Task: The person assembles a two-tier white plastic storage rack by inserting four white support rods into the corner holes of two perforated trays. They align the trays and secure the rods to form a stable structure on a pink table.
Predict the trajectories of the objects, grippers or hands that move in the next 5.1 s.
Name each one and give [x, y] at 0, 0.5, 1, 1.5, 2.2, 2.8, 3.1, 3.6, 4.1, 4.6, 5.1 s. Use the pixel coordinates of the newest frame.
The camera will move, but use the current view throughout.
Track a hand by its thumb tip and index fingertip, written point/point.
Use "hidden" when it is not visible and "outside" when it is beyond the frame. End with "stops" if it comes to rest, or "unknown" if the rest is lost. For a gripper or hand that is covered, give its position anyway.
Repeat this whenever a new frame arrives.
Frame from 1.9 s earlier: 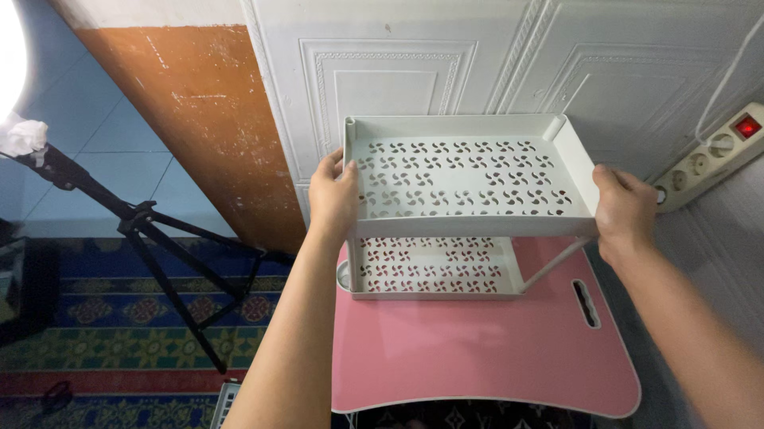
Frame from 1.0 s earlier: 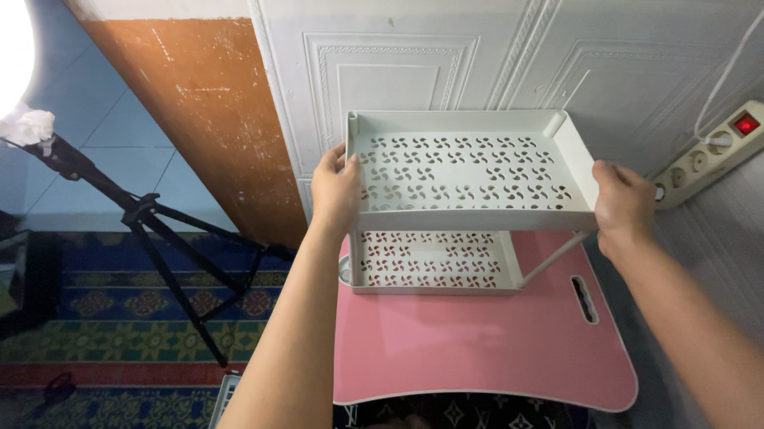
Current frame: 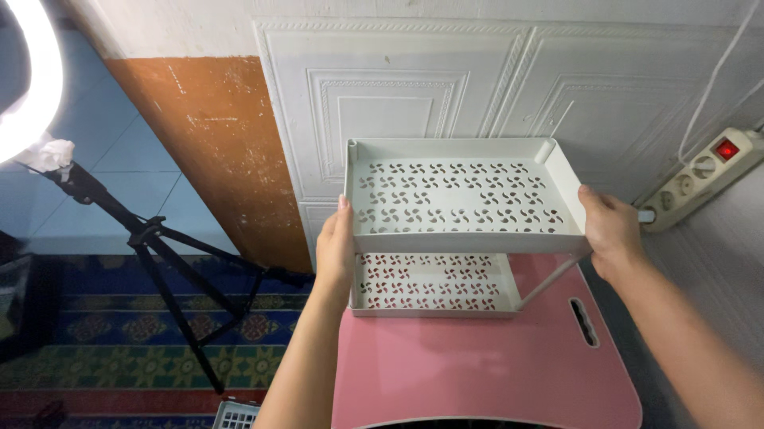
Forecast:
white perforated plastic tray: [460, 197] [458, 196] [463, 200] [461, 201] [461, 202] [463, 206] [473, 205] [490, 211] [488, 209] [486, 208] [482, 207]
white perforated tray with rods: [431, 281] [431, 281] [431, 281] [431, 281] [431, 281] [414, 303] [421, 309] [442, 312] [441, 311] [443, 307] [457, 295]
left hand: [343, 201]/[355, 214] [339, 202]/[363, 222] [343, 205]/[358, 218] [323, 219]/[362, 232] [334, 234]/[361, 251] [327, 238]/[358, 259] [354, 265]/[362, 256] [378, 251]/[385, 248] [377, 246]/[387, 261] [368, 250]/[379, 261] [381, 258]/[349, 204]
right hand: [584, 189]/[577, 196] [575, 188]/[571, 193] [458, 229]/[458, 211] [359, 271]/[368, 246] [355, 260]/[375, 258] [354, 256]/[370, 261] [363, 250]/[381, 252] [357, 256]/[381, 254] [355, 254]/[386, 252] [359, 255]/[388, 251] [448, 250]/[464, 244]

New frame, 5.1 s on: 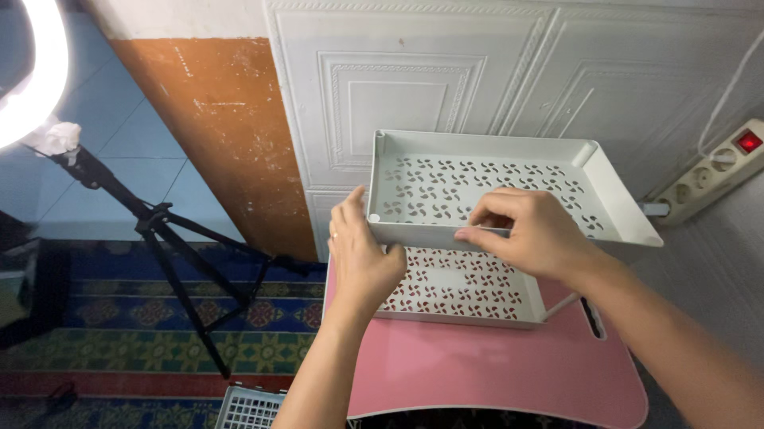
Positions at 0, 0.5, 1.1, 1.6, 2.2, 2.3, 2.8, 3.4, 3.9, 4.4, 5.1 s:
white perforated plastic tray: [495, 195] [507, 197] [508, 195] [504, 192] [494, 180] [493, 179] [488, 184] [487, 190] [477, 198] [469, 202] [471, 202]
white perforated tray with rods: [454, 284] [454, 284] [454, 284] [470, 288] [475, 281] [474, 281] [462, 286] [460, 286] [448, 297] stops
left hand: [390, 246]/[359, 190] [511, 250]/[497, 227] [578, 256]/[563, 254] [578, 243]/[561, 244] [566, 223]/[545, 223] [562, 221]/[542, 221] [565, 223]/[552, 221] [566, 233]/[557, 231] [552, 250]/[545, 244] [496, 201]/[480, 206] [357, 204]/[345, 204]
right hand: [460, 238]/[475, 233] [602, 195]/[604, 190] [625, 256]/[603, 245] [633, 237]/[628, 255] [650, 229]/[619, 232] [647, 229]/[618, 229] [649, 228]/[607, 229] [638, 225]/[608, 244] [643, 212]/[586, 221] [602, 212]/[586, 203] [597, 213]/[586, 206]

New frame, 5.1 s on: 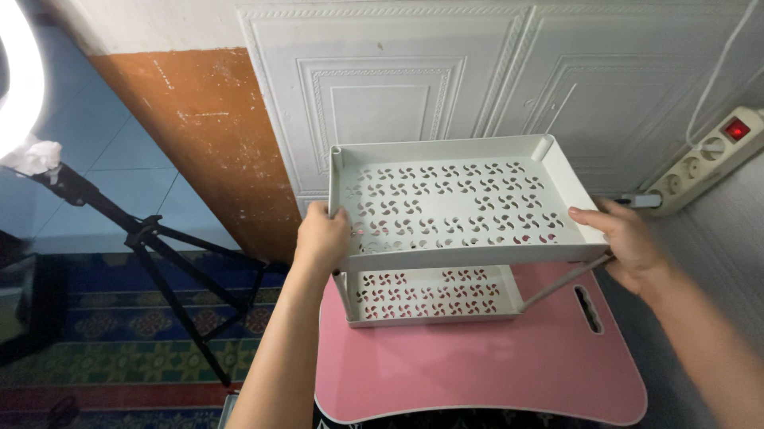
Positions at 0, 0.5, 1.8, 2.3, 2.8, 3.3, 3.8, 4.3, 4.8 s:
white perforated plastic tray: [454, 204] [451, 215] [466, 228] [475, 237] [479, 236] [478, 242] [482, 245] [486, 245] [489, 247]
white perforated tray with rods: [430, 293] [430, 293] [430, 293] [430, 319] [431, 322] [431, 328] [433, 328] stops
left hand: [342, 210]/[331, 211] [340, 221]/[330, 226] [347, 227]/[335, 199] [344, 211]/[350, 202] [350, 215]/[357, 201] [354, 226]/[358, 220] [361, 228]/[366, 217] [370, 230]/[368, 221] [378, 233]/[365, 216]
right hand: [576, 211]/[568, 203] [539, 193]/[554, 157] [353, 186]/[359, 178] [354, 198]/[356, 194] [359, 205]/[348, 201] [331, 197]/[352, 217] [339, 211]/[363, 220] [348, 216]/[361, 227] [345, 222]/[357, 221]

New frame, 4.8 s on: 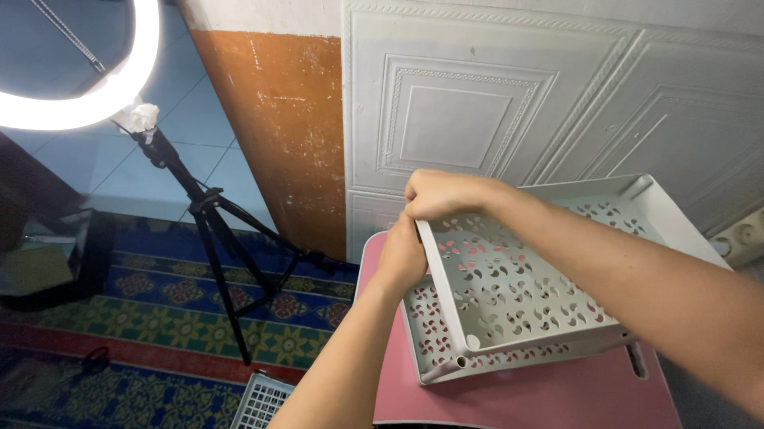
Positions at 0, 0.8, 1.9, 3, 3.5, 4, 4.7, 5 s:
white perforated plastic tray: [561, 266] [562, 276] [566, 272] [563, 264] [562, 263] [563, 264] [518, 255] [517, 250]
left hand: [437, 235]/[425, 216] [425, 238]/[440, 233] [430, 235]/[444, 228] [443, 239]/[433, 237] [443, 243]/[434, 244] [435, 224]/[432, 226] [390, 218]/[387, 215] [386, 181]/[397, 193]
right hand: [411, 219]/[421, 220] [418, 235]/[430, 231] [417, 230]/[431, 231] [411, 219]/[429, 236] [408, 218]/[425, 236] [428, 211]/[447, 229] [613, 184]/[617, 172] [607, 195]/[608, 189]

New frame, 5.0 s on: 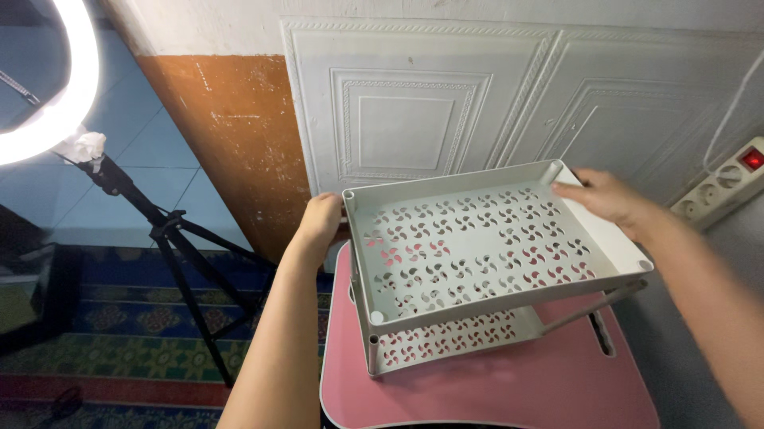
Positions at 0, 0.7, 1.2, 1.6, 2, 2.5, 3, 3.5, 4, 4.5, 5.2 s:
white perforated plastic tray: [480, 248] [496, 244] [506, 236] [499, 247] [474, 262] [443, 277] [452, 281] [449, 283] [451, 268] stops
white perforated tray with rods: [449, 337] [449, 337] [500, 333] [498, 341] [473, 342] [464, 356] [472, 362] [465, 356] stops
left hand: [345, 193]/[359, 204] [376, 184]/[363, 178] [406, 191]/[377, 177] [509, 175]/[488, 175] [521, 171]/[512, 169] [573, 195]/[520, 206] [595, 196]/[530, 229] [591, 200]/[534, 225] [602, 185]/[538, 213] [587, 185]/[525, 216] [535, 176]/[503, 191]
right hand: [554, 188]/[556, 182] [606, 159]/[576, 192] [630, 142]/[589, 172] [616, 153]/[586, 180] [593, 170]/[571, 186] [557, 193]/[528, 215] [545, 194]/[516, 217] [552, 189]/[520, 214] [556, 183]/[522, 210] [568, 175]/[531, 205] [555, 206]/[542, 207]

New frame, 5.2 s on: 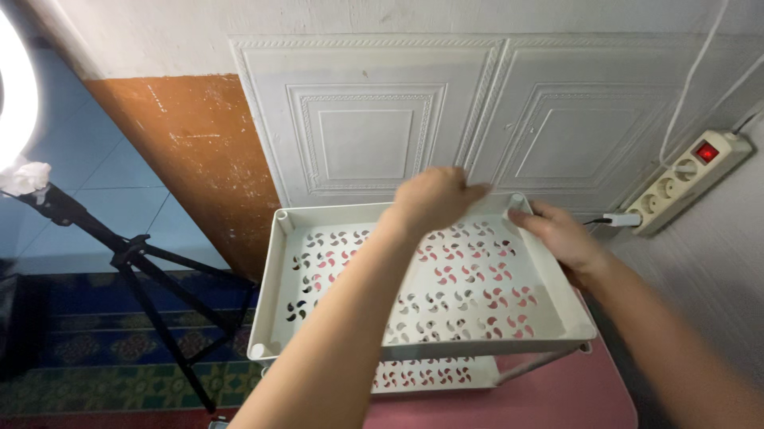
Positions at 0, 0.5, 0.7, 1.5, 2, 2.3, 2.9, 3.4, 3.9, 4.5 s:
white perforated plastic tray: [414, 280] [457, 268] [467, 263] [463, 277] [458, 273] [458, 274] [476, 270] [479, 274] [479, 272] [469, 271]
left hand: [489, 186]/[462, 200] [279, 206]/[285, 189] [319, 263]/[322, 227] [332, 243]/[335, 229] [340, 249]/[338, 229] [340, 252]/[345, 243] [359, 248]/[351, 242] [357, 249]/[351, 245] [362, 253]/[352, 248] [360, 249]/[370, 245]
right hand: [513, 214]/[503, 215] [545, 201]/[532, 212] [554, 197]/[542, 207] [490, 198]/[509, 166] [316, 223]/[347, 230] [297, 232]/[341, 237] [332, 236]/[348, 249] [329, 234]/[355, 242] [332, 234]/[360, 244] [303, 248]/[333, 215]

